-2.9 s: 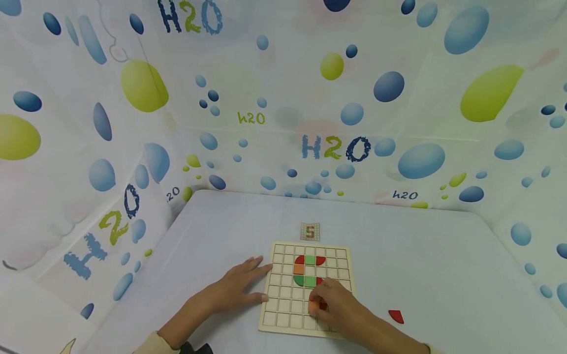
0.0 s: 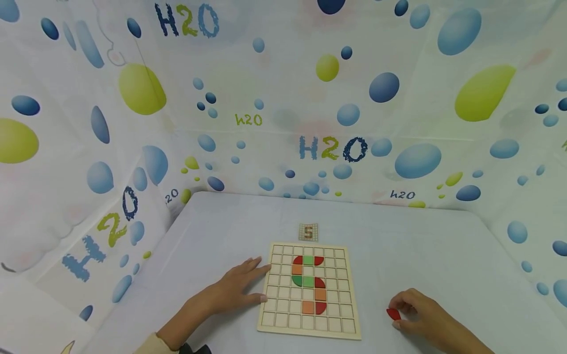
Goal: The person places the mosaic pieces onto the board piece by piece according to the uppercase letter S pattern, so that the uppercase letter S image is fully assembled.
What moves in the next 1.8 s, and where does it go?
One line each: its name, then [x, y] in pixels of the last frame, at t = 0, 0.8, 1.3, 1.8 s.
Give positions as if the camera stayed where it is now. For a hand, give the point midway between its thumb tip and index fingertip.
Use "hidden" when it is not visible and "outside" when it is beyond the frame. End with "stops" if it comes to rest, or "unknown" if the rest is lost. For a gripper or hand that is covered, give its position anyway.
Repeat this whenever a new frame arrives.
red quarter-circle mosaic tile: [393, 314] [383, 305] [354, 294] [308, 299]
right hand: [384, 315] [373, 310] [345, 297] [299, 304]

